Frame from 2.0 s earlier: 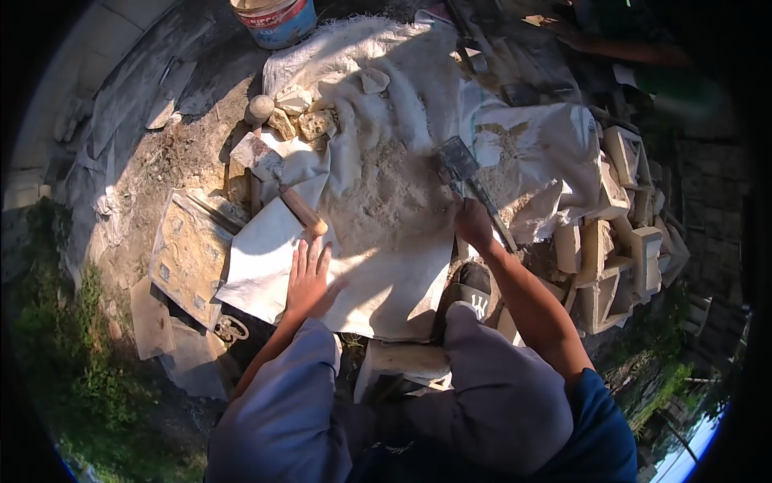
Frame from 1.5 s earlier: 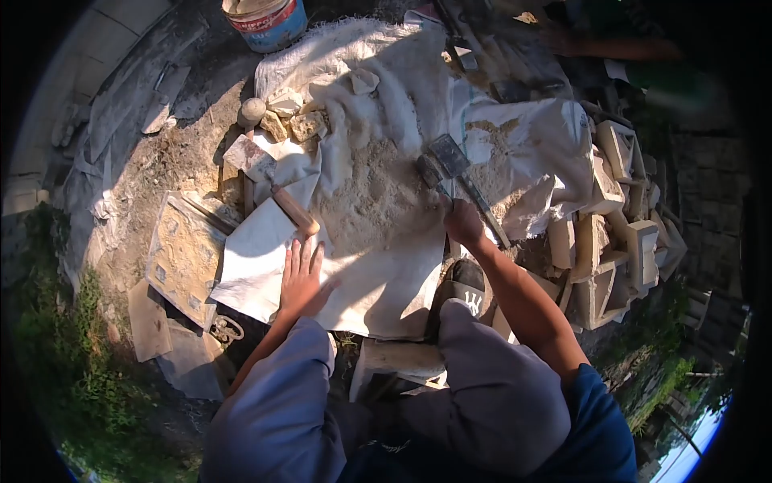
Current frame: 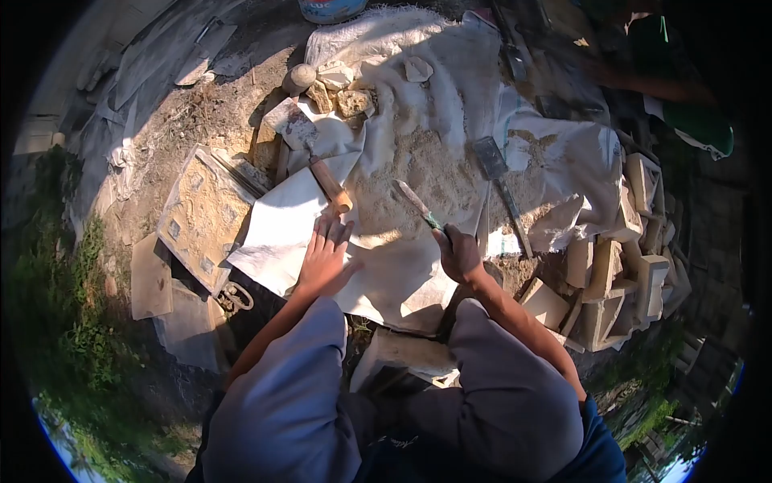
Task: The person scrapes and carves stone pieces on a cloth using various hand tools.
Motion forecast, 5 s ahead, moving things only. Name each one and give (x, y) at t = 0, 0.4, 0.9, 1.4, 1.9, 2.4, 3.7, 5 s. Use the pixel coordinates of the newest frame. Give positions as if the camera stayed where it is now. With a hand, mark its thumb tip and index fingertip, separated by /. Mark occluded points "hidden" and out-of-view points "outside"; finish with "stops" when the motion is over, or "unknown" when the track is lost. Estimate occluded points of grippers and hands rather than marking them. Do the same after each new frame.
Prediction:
hand brush with green-banded handle: (427, 216) (427, 215) (426, 214) (424, 203) (436, 202) (428, 214) (447, 209) (468, 176)
left hand: (363, 264)/(346, 224) (361, 265)/(346, 224) (362, 265)/(345, 225) (362, 266)/(346, 226) (362, 266)/(346, 225) (361, 265)/(347, 225) (363, 268)/(347, 224) (347, 255)/(340, 240)
right hand: (436, 231)/(443, 238) (434, 230)/(441, 231) (434, 229)/(443, 236) (435, 219)/(443, 228) (442, 220)/(448, 230) (435, 229)/(444, 238) (453, 222)/(457, 236) (469, 192)/(470, 211)

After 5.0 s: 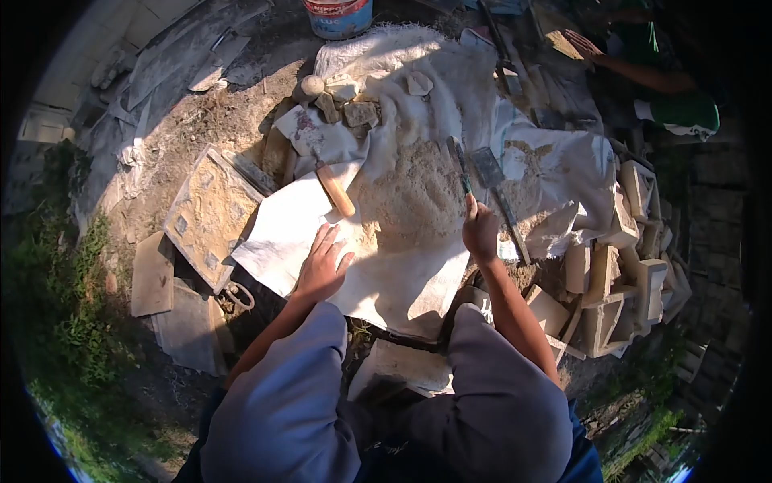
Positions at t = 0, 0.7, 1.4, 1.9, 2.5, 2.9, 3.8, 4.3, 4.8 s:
hand brush with green-banded handle: (466, 182) (469, 195) (490, 180) (485, 194) (481, 192) (476, 197) (470, 199) (469, 205) (464, 207)
right hand: (467, 197)/(468, 216) (472, 206)/(477, 226) (490, 195)/(490, 214) (487, 203)/(488, 223) (484, 205)/(485, 224) (482, 207)/(486, 225) (476, 210)/(481, 229) (473, 217)/(477, 238) (468, 218)/(473, 237)

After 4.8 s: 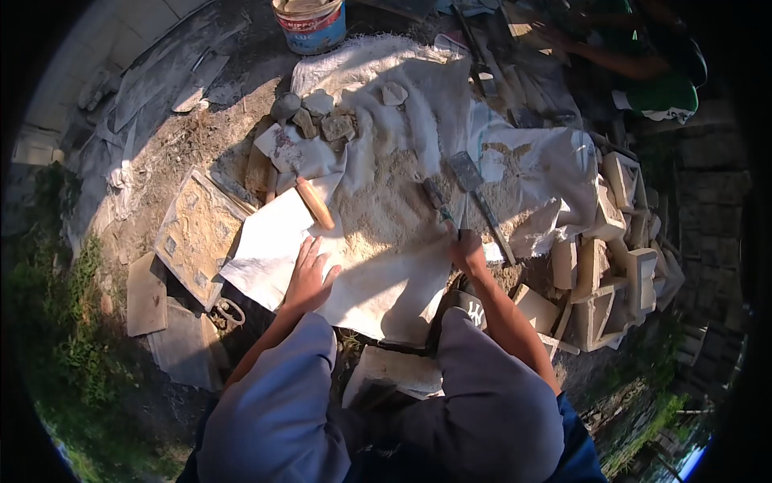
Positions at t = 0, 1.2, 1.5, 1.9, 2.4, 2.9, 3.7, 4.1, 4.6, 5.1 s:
hand brush with green-banded handle: (444, 213) (447, 208) (450, 209) (452, 213) (457, 228) (463, 226) (460, 240) (455, 242) (456, 239) (459, 235)
right hand: (448, 224)/(456, 242) (448, 223)/(455, 238) (453, 223)/(459, 245) (457, 222)/(465, 247) (463, 242)/(471, 261) (467, 241)/(474, 259) (465, 251)/(470, 269) (461, 254)/(467, 272) (461, 251)/(468, 271) (466, 250)/(472, 266)

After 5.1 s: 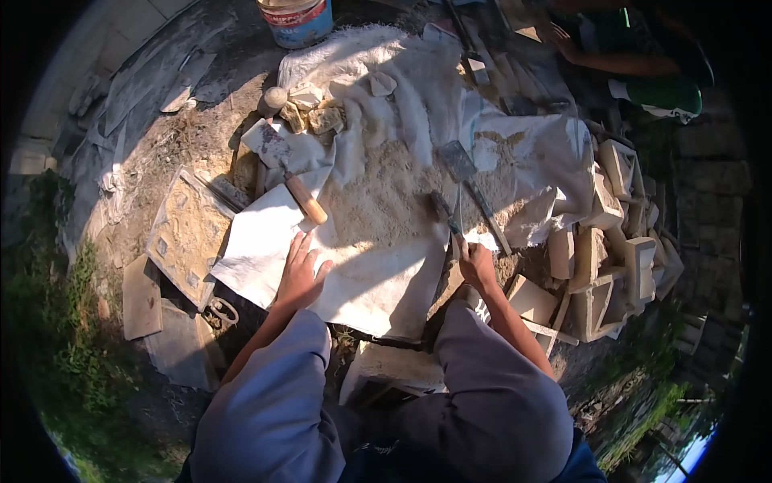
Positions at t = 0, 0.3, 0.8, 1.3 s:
hand brush with green-banded handle: (452, 226) (449, 242) (436, 249) (438, 246)
right hand: (460, 241)/(466, 258) (459, 253)/(465, 269) (445, 261)/(456, 272) (449, 257)/(460, 267)

